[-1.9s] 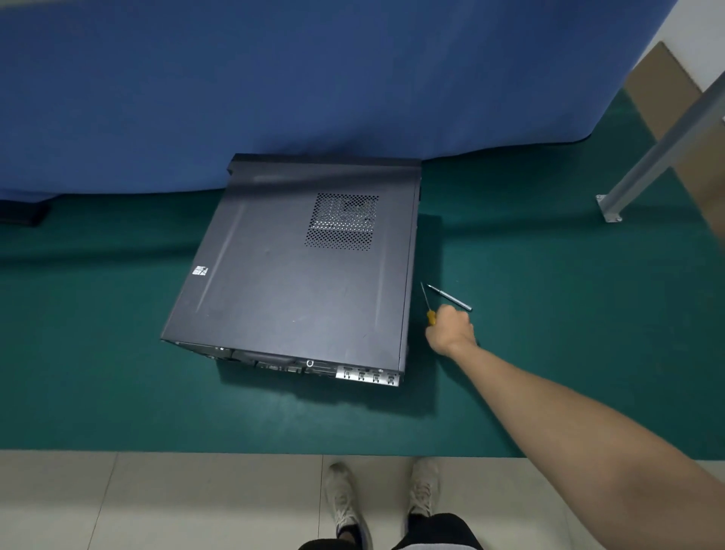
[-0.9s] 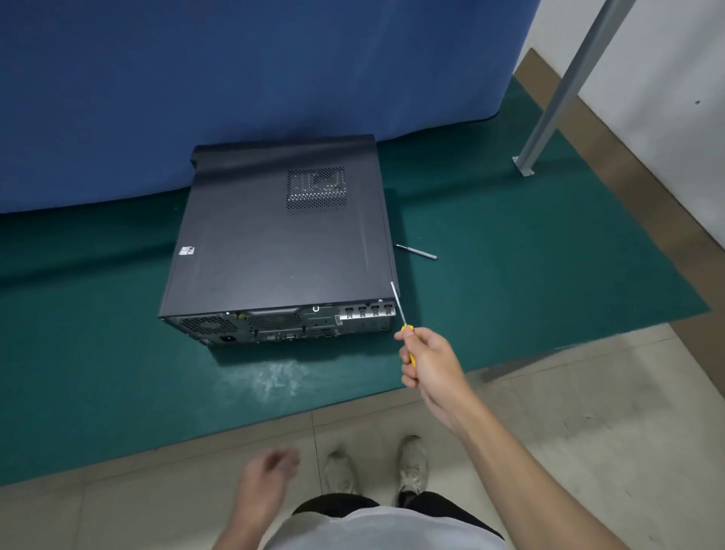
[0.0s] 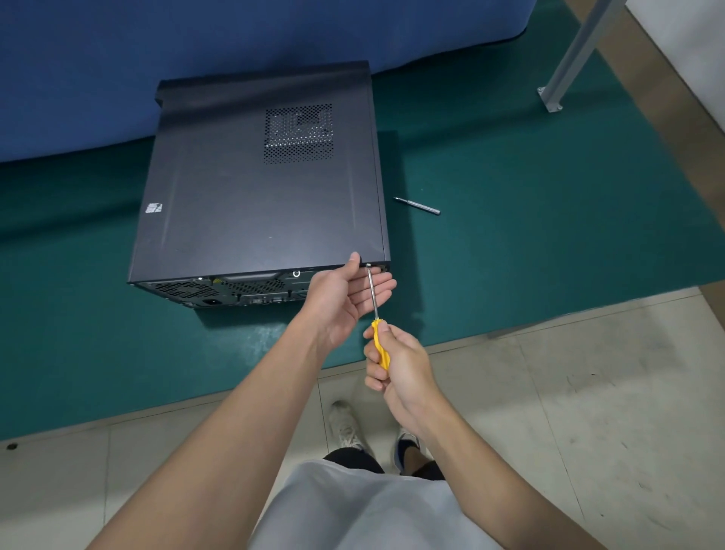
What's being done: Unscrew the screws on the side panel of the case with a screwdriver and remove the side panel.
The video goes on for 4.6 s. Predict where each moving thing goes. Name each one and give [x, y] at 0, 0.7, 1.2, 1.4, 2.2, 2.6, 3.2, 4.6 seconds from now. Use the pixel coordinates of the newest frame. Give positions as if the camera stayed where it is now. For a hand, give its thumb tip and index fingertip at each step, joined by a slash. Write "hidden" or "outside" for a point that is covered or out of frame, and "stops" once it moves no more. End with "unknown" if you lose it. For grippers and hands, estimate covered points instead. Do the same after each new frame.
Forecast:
left hand: [359, 258]/[380, 275] [359, 259]/[381, 275] [369, 263]/[383, 275] [380, 287]/[381, 279] [379, 282]/[380, 279] [373, 281]/[377, 277] stops
right hand: [380, 322]/[368, 337] [373, 320]/[364, 331] [366, 318]/[362, 336] [362, 316]/[354, 333] [367, 355]/[368, 350] [365, 350]/[360, 345] [357, 357]/[369, 343] [363, 342]/[358, 340]

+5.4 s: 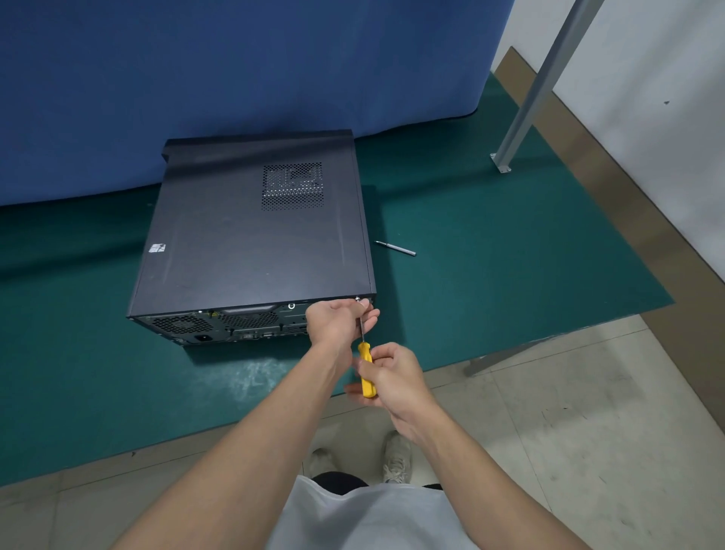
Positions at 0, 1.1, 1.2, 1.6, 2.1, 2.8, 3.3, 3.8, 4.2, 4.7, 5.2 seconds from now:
yellow-handled screwdriver: [364, 346] [431, 301] [425, 290] [443, 266] [432, 217] [438, 217] [387, 266] [359, 332] [354, 350] stops
small silver screw: [358, 299] [382, 294] [388, 291] [412, 270] hidden hidden [427, 211] stops
left hand: [365, 306]/[363, 306] [383, 294]/[380, 295] [386, 289]/[385, 289] [383, 268]/[376, 247] [343, 203]/[320, 191] [333, 213]/[320, 198] [315, 285]/[315, 270] [322, 286]/[338, 314] [324, 282]/[355, 310] stops
right hand: [354, 360]/[360, 355] [403, 308]/[400, 314] [394, 287]/[391, 296] [418, 268]/[415, 273] [437, 220]/[436, 223] [436, 222]/[438, 223] [378, 265]/[376, 277] [354, 332]/[347, 341] [352, 347]/[343, 361] [350, 346]/[337, 358] [353, 343]/[340, 354]

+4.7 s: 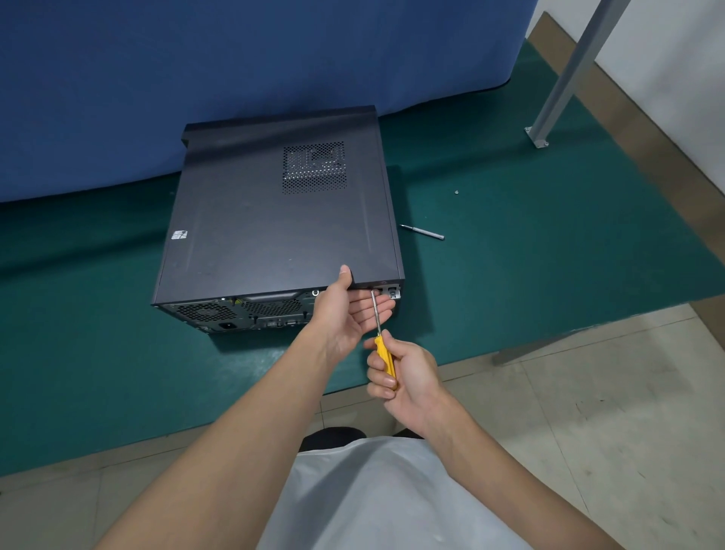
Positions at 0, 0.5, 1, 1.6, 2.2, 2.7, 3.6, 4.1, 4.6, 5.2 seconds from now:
yellow-handled screwdriver: [381, 339] [380, 338] [379, 337] [375, 322] [376, 336] [376, 335] [379, 336] [371, 336] [375, 337] [379, 337]
left hand: [349, 268]/[380, 297] [349, 269]/[380, 297] [348, 269]/[378, 296] [361, 274]/[380, 297] [377, 305]/[376, 299] [379, 305]/[377, 297] [380, 306]/[381, 305] [381, 307]/[383, 306] [377, 304]/[376, 302] [374, 303]/[381, 301]
right hand: [377, 335]/[364, 348] [380, 332]/[367, 344] [378, 330]/[368, 341] [378, 321]/[368, 350] [369, 353]/[367, 357] [370, 355]/[368, 350] [367, 366]/[373, 356] [359, 365]/[372, 357] [360, 370]/[369, 359] [369, 359]/[361, 354]

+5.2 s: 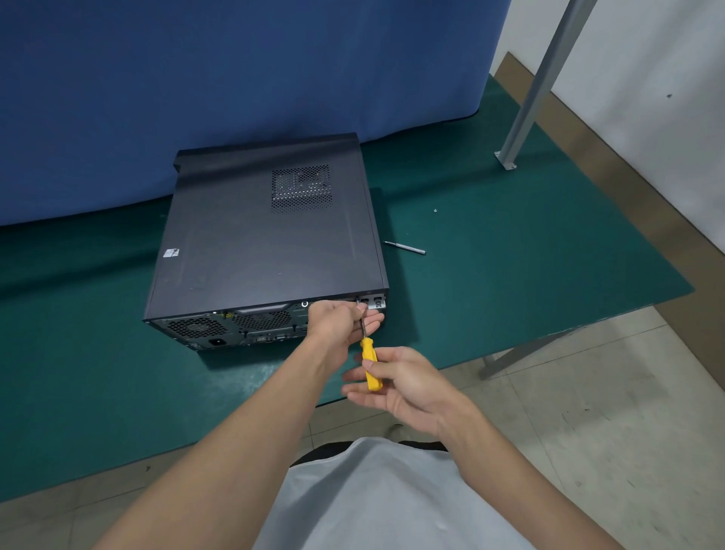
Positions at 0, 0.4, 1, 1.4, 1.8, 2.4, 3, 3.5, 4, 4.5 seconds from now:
yellow-handled screwdriver: [366, 342] [365, 344] [363, 344] [368, 345] [370, 343] [369, 345] [384, 344] [435, 284] [449, 237] [420, 201]
small black screw: hidden hidden hidden hidden hidden hidden [363, 310] [402, 283] [421, 243] hidden
left hand: [360, 313]/[368, 310] [363, 311]/[365, 306] [364, 313]/[367, 310] [361, 312]/[365, 307] [362, 301]/[362, 306] [361, 294]/[364, 304] [361, 302]/[365, 305] [395, 278]/[396, 285] [387, 239]/[381, 226] [355, 210]/[335, 195]
right hand: [358, 364]/[350, 361] [356, 367]/[347, 362] [354, 370]/[354, 364] [363, 364]/[357, 361] [370, 351]/[359, 357] [364, 346]/[360, 353] [377, 354]/[389, 348] [406, 279]/[405, 285] [426, 238]/[425, 243] [423, 203]/[419, 208]

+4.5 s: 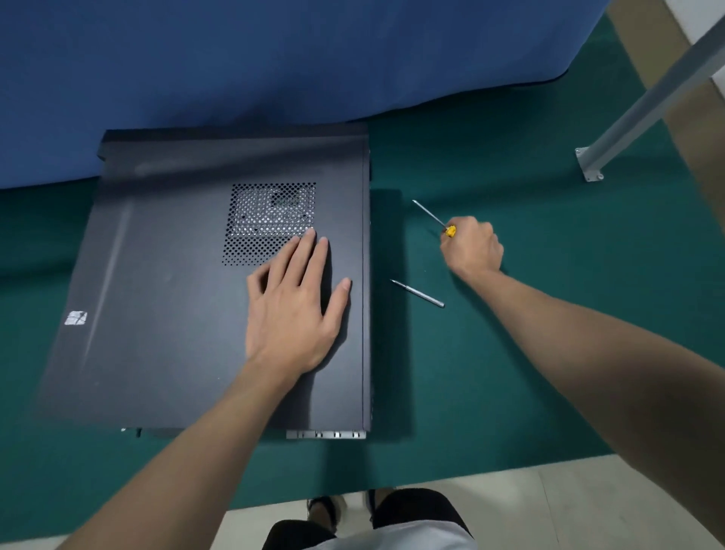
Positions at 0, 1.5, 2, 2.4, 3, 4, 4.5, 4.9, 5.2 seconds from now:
yellow-handled screwdriver: [450, 229] [229, 474] [114, 512] [113, 516] [95, 520] [97, 523] [72, 536] [83, 533] [101, 520]
small silver screw: [123, 430] [123, 430] [123, 430] [123, 430] [114, 435] [107, 440] [90, 454] [98, 450] [112, 439]
left hand: [342, 279]/[319, 239] [122, 425]/[111, 433] [103, 411]/[141, 439] [111, 406]/[146, 434] [110, 409]/[139, 434] [138, 443]/[135, 440] [133, 445]/[127, 439] [133, 446]/[122, 448] [136, 441]/[125, 439]
right hand: [454, 234]/[447, 237] [216, 464]/[208, 484] [114, 505]/[91, 525] [119, 503]/[89, 527] [107, 506]/[68, 537] outside outside outside outside

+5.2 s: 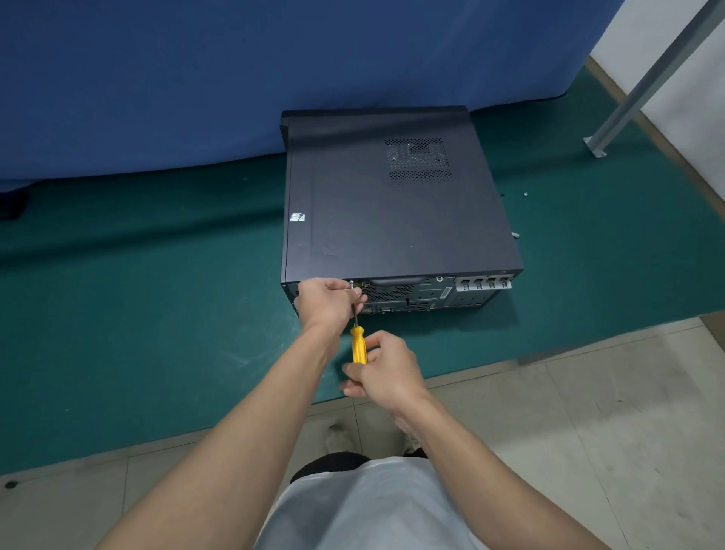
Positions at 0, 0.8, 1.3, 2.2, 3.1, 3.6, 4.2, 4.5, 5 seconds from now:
yellow-handled screwdriver: [357, 330] [356, 331] [358, 330] [359, 331] [364, 329] [365, 330] [414, 329] [476, 253] [541, 194]
small silver screw: [351, 282] [351, 283] [352, 283] [352, 284] [355, 287] [353, 284] [359, 283] [436, 253] [504, 205]
left hand: [356, 293]/[352, 289] [362, 297]/[353, 289] [358, 297]/[352, 289] [355, 294]/[356, 289] [354, 282]/[357, 288] [353, 273]/[359, 288] [351, 276]/[355, 284] [434, 248]/[432, 254] [481, 187]/[471, 177]
right hand: [347, 364]/[353, 351] [346, 361]/[355, 348] [346, 360]/[351, 352] [348, 355]/[344, 351] [354, 339]/[357, 351] [366, 328]/[355, 343] [391, 333]/[400, 336] [444, 241]/[441, 253] [513, 195]/[515, 200]

